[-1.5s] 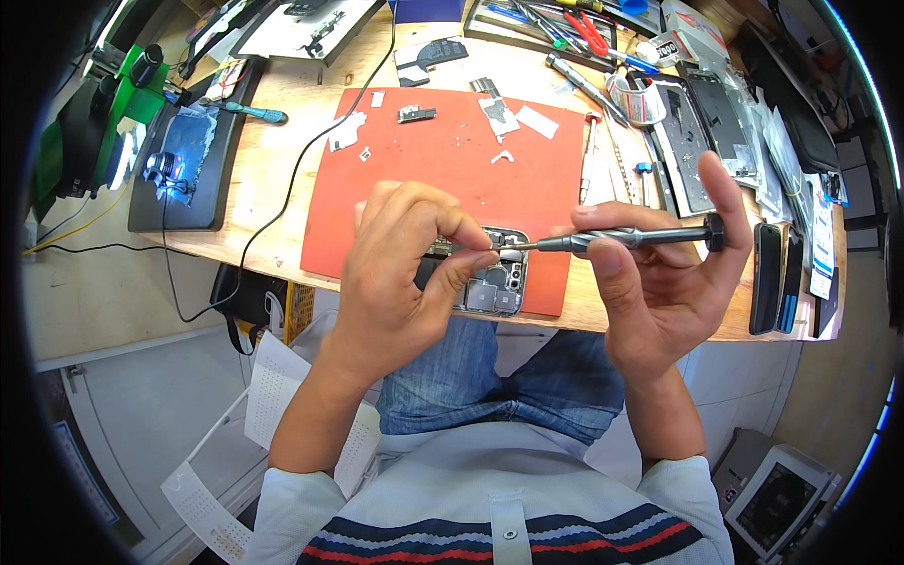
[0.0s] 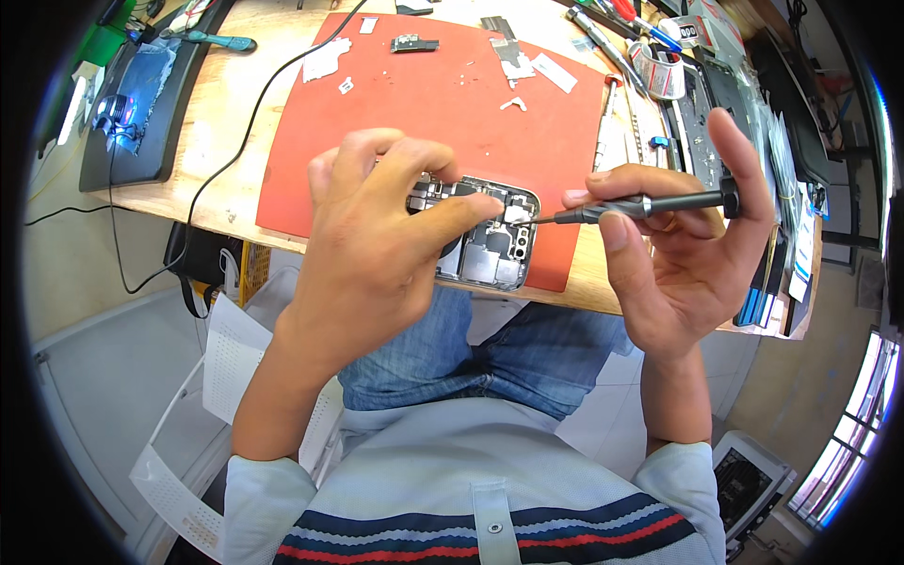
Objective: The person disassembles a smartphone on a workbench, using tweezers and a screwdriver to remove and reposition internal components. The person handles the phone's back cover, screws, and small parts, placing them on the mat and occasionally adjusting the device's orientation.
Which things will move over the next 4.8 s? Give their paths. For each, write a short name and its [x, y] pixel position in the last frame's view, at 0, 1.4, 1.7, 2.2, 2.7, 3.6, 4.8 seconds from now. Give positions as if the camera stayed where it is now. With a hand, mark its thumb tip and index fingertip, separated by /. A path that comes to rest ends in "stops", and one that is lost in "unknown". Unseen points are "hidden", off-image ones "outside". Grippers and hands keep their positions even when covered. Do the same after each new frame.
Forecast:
dark gray precision screwdriver: [638, 206] [654, 200] [660, 197] [637, 195] [587, 185] [579, 192] [623, 156]
left hand: [431, 225]/[485, 204] [443, 224]/[494, 218] [448, 217]/[497, 208] [447, 216]/[501, 208] [433, 227]/[498, 205] [470, 250]/[485, 218] [453, 210]/[455, 179]
right hand: [610, 208]/[719, 101] [639, 204]/[717, 123] [645, 198]/[731, 115] [614, 200]/[702, 99] [551, 220]/[548, 107] [562, 225]/[550, 118] [590, 169]/[686, 68]

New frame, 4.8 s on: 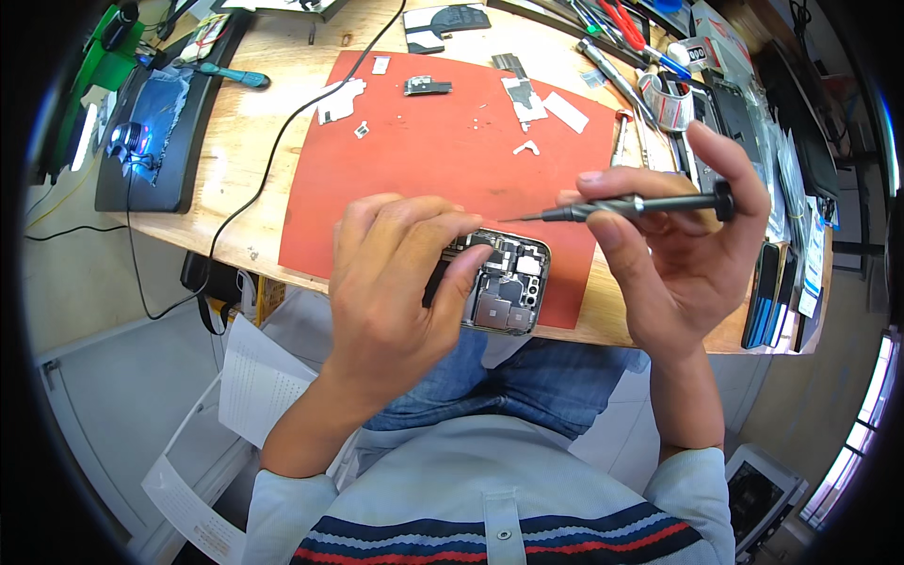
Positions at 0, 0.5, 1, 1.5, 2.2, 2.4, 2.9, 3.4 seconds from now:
dark gray precision screwdriver: [630, 206] [646, 246] [655, 277] [612, 265] [575, 274] [573, 267] [573, 268] [593, 257]
left hand: [469, 251]/[470, 224] [478, 264]/[478, 250] [488, 283]/[479, 268] [459, 299]/[478, 242] [463, 300]/[482, 258] [484, 321]/[492, 269] [496, 325]/[487, 264] [493, 334]/[482, 272]
right hand: [598, 217]/[694, 114] [613, 259]/[725, 137] [611, 290]/[752, 124] [565, 278]/[628, 161] [564, 301]/[547, 209] [541, 297]/[554, 177] [543, 291]/[543, 206] [557, 280]/[583, 171]

